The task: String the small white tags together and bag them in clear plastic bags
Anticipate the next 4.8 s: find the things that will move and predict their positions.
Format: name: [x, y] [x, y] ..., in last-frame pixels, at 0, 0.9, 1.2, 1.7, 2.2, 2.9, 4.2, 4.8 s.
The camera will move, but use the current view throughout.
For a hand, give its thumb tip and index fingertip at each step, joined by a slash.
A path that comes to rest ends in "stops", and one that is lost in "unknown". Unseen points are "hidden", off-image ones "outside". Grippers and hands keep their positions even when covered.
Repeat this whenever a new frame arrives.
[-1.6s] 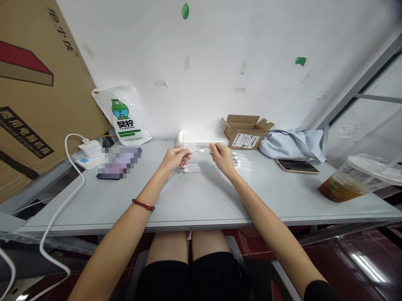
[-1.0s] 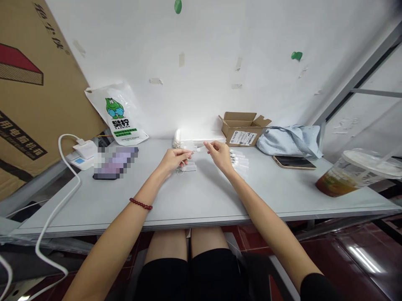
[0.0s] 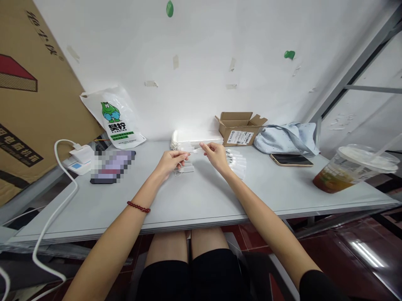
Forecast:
small white tag in clear bag: [195, 150] [195, 151] [196, 156] [195, 158] [182, 145] hidden hidden hidden
small white tag in clear bag: hidden hidden hidden hidden [232, 151] [231, 151] [198, 149] [196, 149]
left hand: [191, 155]/[190, 156] [192, 155]/[190, 157] [193, 158]/[191, 160] [193, 158]/[192, 162] [174, 147]/[174, 147] [178, 159]/[176, 159] [188, 154]/[188, 155] [188, 155]/[187, 154]
right hand: [200, 142]/[204, 153] [200, 142]/[206, 155] [201, 146]/[211, 156] [203, 148]/[211, 159] [233, 142]/[233, 140] [235, 152]/[232, 150] [205, 143]/[207, 149] [203, 144]/[207, 152]

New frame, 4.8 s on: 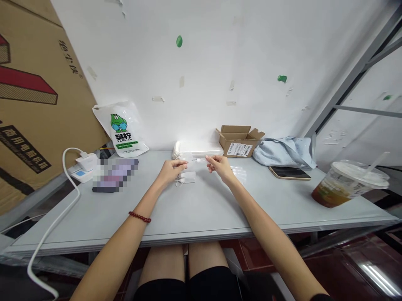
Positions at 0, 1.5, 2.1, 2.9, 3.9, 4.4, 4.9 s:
small white tag in clear bag: [198, 160] [195, 163] [194, 164] [195, 162] [184, 168] hidden hidden
small white tag in clear bag: hidden hidden hidden hidden [232, 168] [233, 166] [206, 160]
left hand: [190, 165]/[189, 164] [190, 162]/[188, 165] [190, 162]/[188, 168] [191, 160]/[191, 165] [176, 166]/[177, 169] [174, 166]/[173, 172] [187, 164]/[188, 162]
right hand: [205, 155]/[208, 163] [200, 160]/[205, 166] [199, 160]/[206, 168] [201, 158]/[206, 164] [235, 167]/[234, 165] [235, 167]/[235, 166] [213, 156]/[213, 158]

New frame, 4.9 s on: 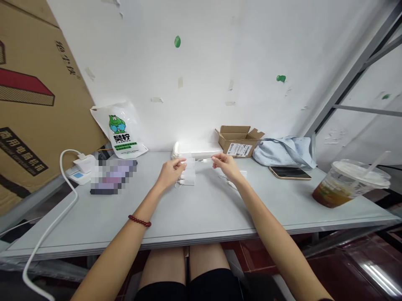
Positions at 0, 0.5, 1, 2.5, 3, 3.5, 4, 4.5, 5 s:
small white tag in clear bag: [205, 161] [199, 163] [198, 162] [198, 163] [197, 164] [193, 163] [194, 166] [195, 164] [193, 161]
left hand: [186, 164]/[187, 163] [191, 164]/[191, 169] [191, 163]/[192, 167] [191, 163]/[192, 168] [192, 164]/[191, 169] [189, 163]/[189, 167] [190, 166]/[190, 172] [192, 164]/[189, 168] [185, 162]/[185, 167]
right hand: [212, 156]/[212, 159] [206, 158]/[207, 163] [205, 158]/[205, 162] [203, 160]/[206, 164] [202, 160]/[205, 165] [197, 163]/[197, 167] [199, 163]/[198, 167] [200, 160]/[201, 165] [202, 160]/[204, 165]

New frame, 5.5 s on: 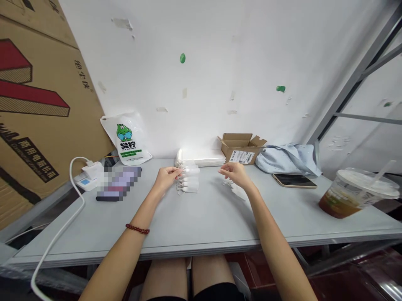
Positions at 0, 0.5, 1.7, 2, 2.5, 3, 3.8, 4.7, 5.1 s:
small white tag in clear bag: hidden [236, 180] [226, 170] [216, 167] [204, 172] [203, 173] [204, 173] [204, 173] [201, 175]
left hand: [184, 169]/[183, 172] [175, 170]/[177, 172] [182, 167]/[183, 166] [197, 171]/[197, 171] [200, 173]/[198, 177] [201, 174]/[199, 180] [202, 174]/[199, 181] [201, 175]/[200, 180] [199, 177]/[199, 181]
right hand: [218, 169]/[220, 171] [238, 177]/[241, 176] [230, 169]/[229, 172] [220, 167]/[220, 170] [210, 172]/[208, 173] stops

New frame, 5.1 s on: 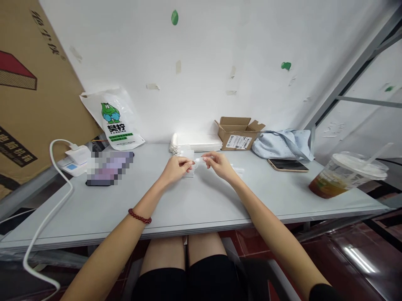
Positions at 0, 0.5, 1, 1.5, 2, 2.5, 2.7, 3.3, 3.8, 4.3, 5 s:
small white tag in clear bag: [197, 161] [199, 157] [197, 163] [197, 163] [197, 161] [199, 160] [199, 161] [198, 161] [184, 153] hidden hidden
small white tag in clear bag: hidden hidden hidden hidden hidden hidden hidden hidden [223, 166] [223, 166] [217, 150]
left hand: [195, 163]/[195, 167] [196, 162]/[196, 161] [196, 163]/[192, 168] [196, 163]/[192, 168] [197, 163]/[193, 167] [194, 157]/[192, 164] [197, 162]/[194, 166] [195, 160]/[192, 167] [176, 154]/[175, 158] [180, 161]/[178, 165] [174, 150]/[173, 158]
right hand: [204, 158]/[202, 160] [204, 156]/[202, 156] [203, 157]/[203, 157] [201, 157]/[202, 158] [202, 156]/[203, 157] [205, 154]/[206, 155] [203, 156]/[204, 156] [204, 155]/[205, 156] [224, 158]/[225, 158] [226, 166]/[227, 163] [223, 152]/[223, 152]

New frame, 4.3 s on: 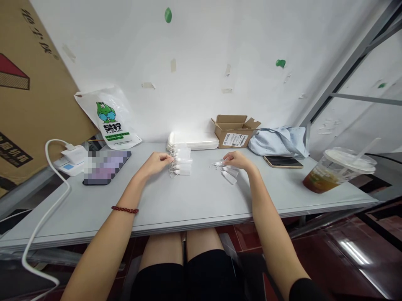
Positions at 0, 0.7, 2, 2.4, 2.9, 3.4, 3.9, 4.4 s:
small white tag in clear bag: [220, 164] [213, 148] [194, 154] stops
left hand: [177, 160]/[174, 163] [171, 148]/[170, 157] [186, 154]/[186, 161] stops
right hand: [223, 164]/[223, 161] [219, 150]/[219, 150] [202, 156]/[201, 154] stops

